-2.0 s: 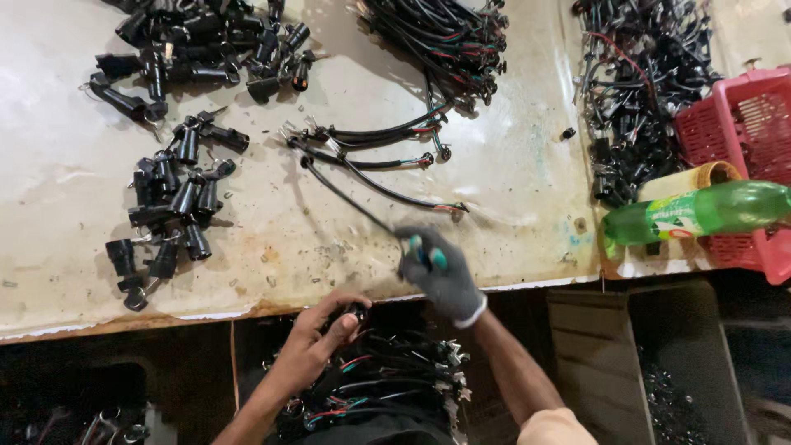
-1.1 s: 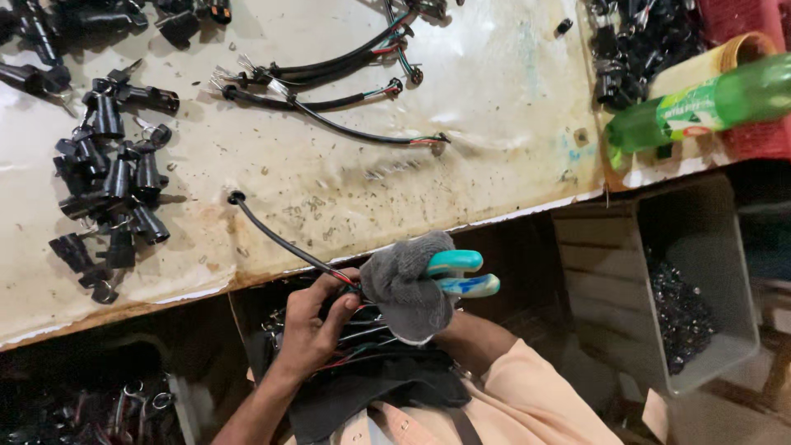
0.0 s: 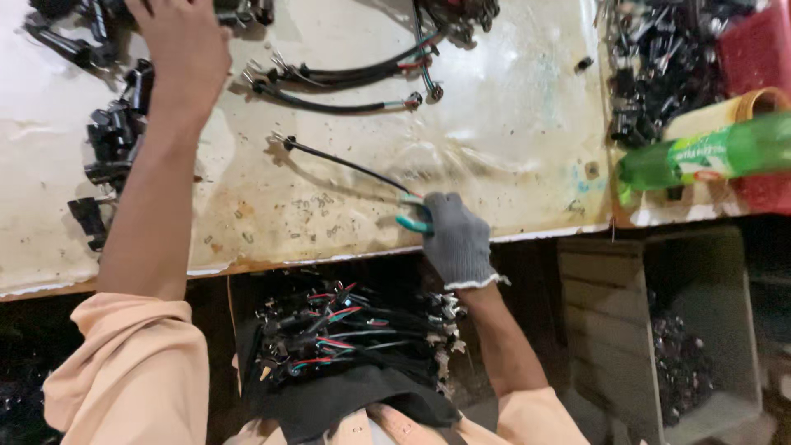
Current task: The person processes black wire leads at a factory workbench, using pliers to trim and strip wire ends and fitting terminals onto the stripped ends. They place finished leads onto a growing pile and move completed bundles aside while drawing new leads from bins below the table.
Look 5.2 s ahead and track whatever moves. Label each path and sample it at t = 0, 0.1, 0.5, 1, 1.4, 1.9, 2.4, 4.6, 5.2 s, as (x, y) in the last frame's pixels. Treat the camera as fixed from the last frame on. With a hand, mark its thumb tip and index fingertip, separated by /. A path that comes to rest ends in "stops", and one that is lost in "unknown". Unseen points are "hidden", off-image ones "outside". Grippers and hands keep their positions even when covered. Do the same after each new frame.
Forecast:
teal-handled pliers: (417, 214) (413, 208) (426, 262) (471, 256) (446, 208) (368, 206) (395, 213) (376, 85) (394, 209)
black wire lead: (351, 164) (354, 154) (358, 178) (316, 196) (326, 224) hidden hidden hidden hidden
black wire lead: (336, 109) (336, 109) (336, 109) (336, 109) (336, 109) (293, 161) (325, 165) hidden hidden
black ignition lock barrel: hidden hidden (344, 260) (343, 285) hidden hidden hidden hidden hidden
cluster of black lock barrels with keys: (111, 155) (111, 155) (111, 155) (111, 155) (111, 155) (111, 155) (111, 155) (111, 155) (156, 146)
right hand: (417, 218)/(424, 205) (423, 206)/(431, 183) (387, 260)/(396, 247) (394, 247)/(400, 258) (406, 237)/(415, 226) (379, 205)/(387, 197) (389, 217)/(403, 197) (360, 67)/(372, 51) (399, 210)/(395, 182)

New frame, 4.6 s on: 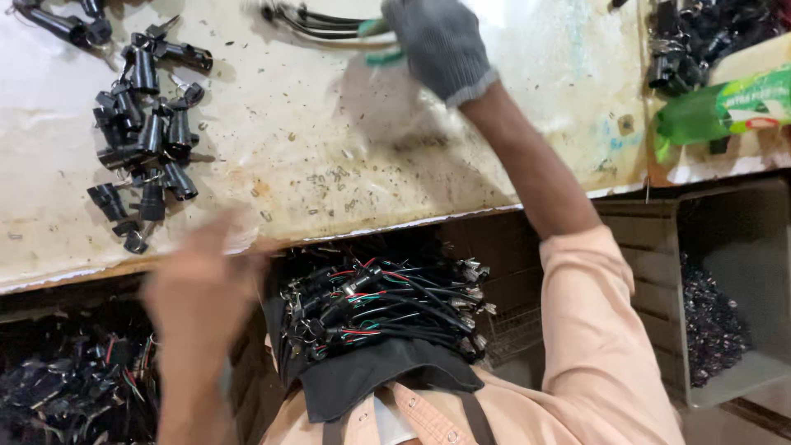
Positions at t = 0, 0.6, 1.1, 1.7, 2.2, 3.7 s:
teal-handled pliers: (386, 42) (412, 177) (400, 175) (402, 223) (438, 238) (405, 199)
black wire lead: hidden (321, 116) (330, 115) (363, 123) (370, 141) hidden
black wire lead: hidden (336, 89) (336, 89) (336, 89) (336, 89) (392, 90)
black ignition lock barrel: hidden hidden hidden (212, 96) (356, 240) hidden
cluster of black lock barrels with keys: (146, 136) (161, 126) (151, 130) (146, 137) (146, 137) hidden
left hand: (263, 255)/(228, 221) (199, 176)/(147, 158) (232, 128)/(199, 115) (239, 99)/(210, 82) (353, 242)/(369, 235) unknown
right hand: (367, 22)/(380, 2) (417, 178)/(411, 148) (403, 183)/(404, 145) (418, 214)/(411, 201) (400, 233)/(402, 222) (415, 184)/(410, 170)

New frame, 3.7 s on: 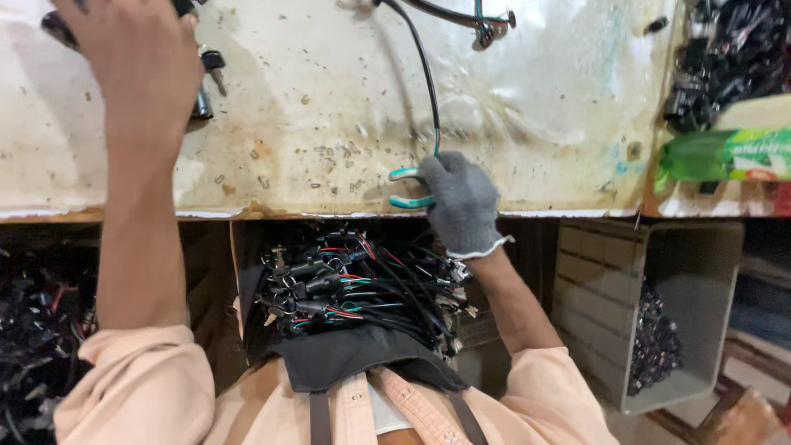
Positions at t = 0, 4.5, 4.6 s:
teal-handled pliers: (413, 188) (326, 200) (357, 206)
black wire lead: hidden (331, 163) (352, 165)
right hand: (425, 174)/(424, 159) (344, 173)/(346, 163) (373, 191)/(375, 173)

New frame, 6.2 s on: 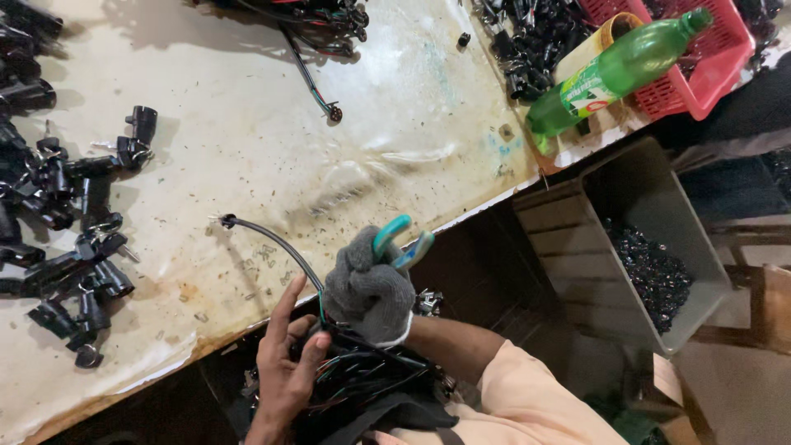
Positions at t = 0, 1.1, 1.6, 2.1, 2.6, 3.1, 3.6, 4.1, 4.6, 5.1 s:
teal-handled pliers: (400, 245) (321, 190) (319, 196) (321, 192) (302, 266) (337, 217) (292, 203) (312, 283) (384, 241) (324, 280)
black wire lead: hidden hidden hidden hidden hidden hidden hidden (248, 254) (269, 254) (230, 259)
bundle of black wire leads: (303, 19) (303, 19) outside (250, 1) (262, 130) (259, 144) (253, 115) stops
black ignition lock barrel: hidden hidden hidden hidden hidden hidden hidden (213, 295) (197, 304) (235, 315)
left hand: (321, 332)/(297, 286) (315, 161)/(337, 97) (311, 1)/outside (287, 65)/outside (300, 153)/(307, 71) (303, 222)/(276, 136) unknown
right hand: (345, 295)/(342, 280) (316, 177)/(326, 172) (321, 192)/(332, 186) (319, 183)/(321, 174) (306, 255)/(297, 241) (348, 209)/(334, 189) (316, 196)/(289, 177) (324, 257)/(310, 242) (381, 241)/(372, 220) (331, 269)/(324, 256)

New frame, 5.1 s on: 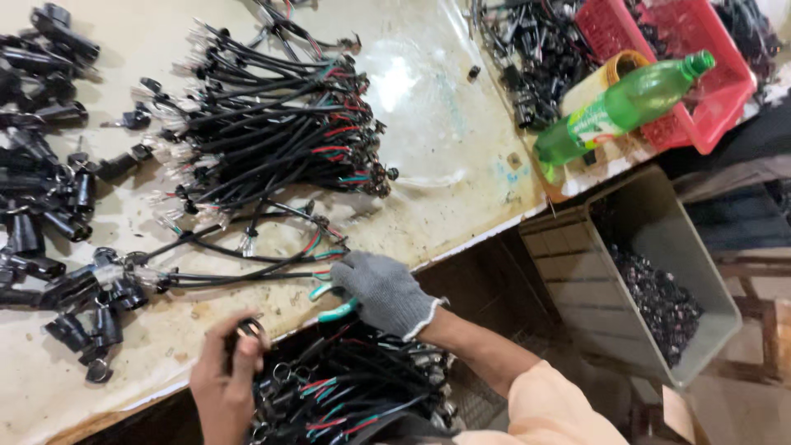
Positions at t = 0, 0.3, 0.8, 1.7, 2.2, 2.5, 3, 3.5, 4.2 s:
teal-handled pliers: (334, 300) (348, 253) (395, 302) (227, 217) (329, 264) (330, 296) (316, 311) (341, 341) (358, 282)
black wire lead: hidden hidden (257, 261) (257, 261) (250, 285) (238, 306) (232, 291) (241, 296) (231, 304)
black ignition lock barrel: (246, 333) (293, 338) (303, 342) hidden hidden hidden hidden hidden hidden
black ignition lock barrel: hidden hidden hidden hidden hidden hidden (64, 362) (284, 354) (293, 359)
left hand: (250, 332)/(249, 311) (299, 344)/(304, 323) (318, 344)/(314, 325) (360, 398)/(345, 339) (169, 345)/(117, 325) (127, 330)/(82, 321) (69, 348)/(90, 330) (287, 360)/(289, 336) (310, 362)/(301, 340)
right hand: (341, 290)/(336, 277) (329, 278)/(326, 264) (339, 336)/(344, 323) (219, 238)/(221, 225) (326, 263)/(318, 235) (348, 286)/(324, 268) (329, 296)/(321, 285) (324, 339)/(324, 328) (318, 315)/(309, 303)

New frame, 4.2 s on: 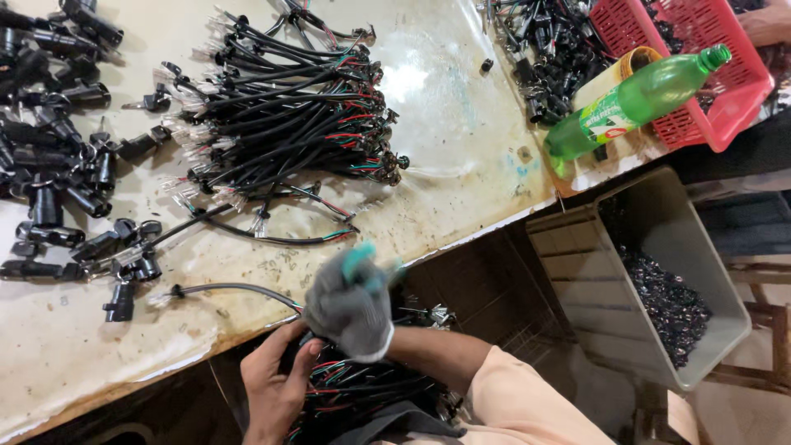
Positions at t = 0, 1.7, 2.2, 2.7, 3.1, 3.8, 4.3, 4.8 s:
teal-handled pliers: (368, 267) (348, 282) (331, 261) (348, 316) (390, 315) (352, 247) (353, 272) (366, 239)
black wire lead: (274, 239) (266, 256) (260, 249) (266, 280) (235, 386) hidden hidden hidden
black ignition lock barrel: hidden (109, 328) (206, 356) (292, 343) (306, 347) hidden hidden hidden
black ignition lock barrel: hidden hidden hidden hidden hidden (152, 260) (152, 254) (199, 311)
left hand: (317, 347)/(308, 326) (116, 280)/(88, 291) (194, 334)/(200, 340) (299, 344)/(301, 326) (318, 348)/(318, 328) (307, 395)/(310, 358) (169, 253)/(133, 235) (228, 313)/(196, 299)
right hand: (327, 298)/(319, 287) (366, 278)/(362, 263) (341, 266)/(353, 257) (341, 326)/(337, 315) (345, 344)/(348, 328) (352, 236)/(348, 217) (354, 267)/(355, 254) (366, 246)/(357, 217)

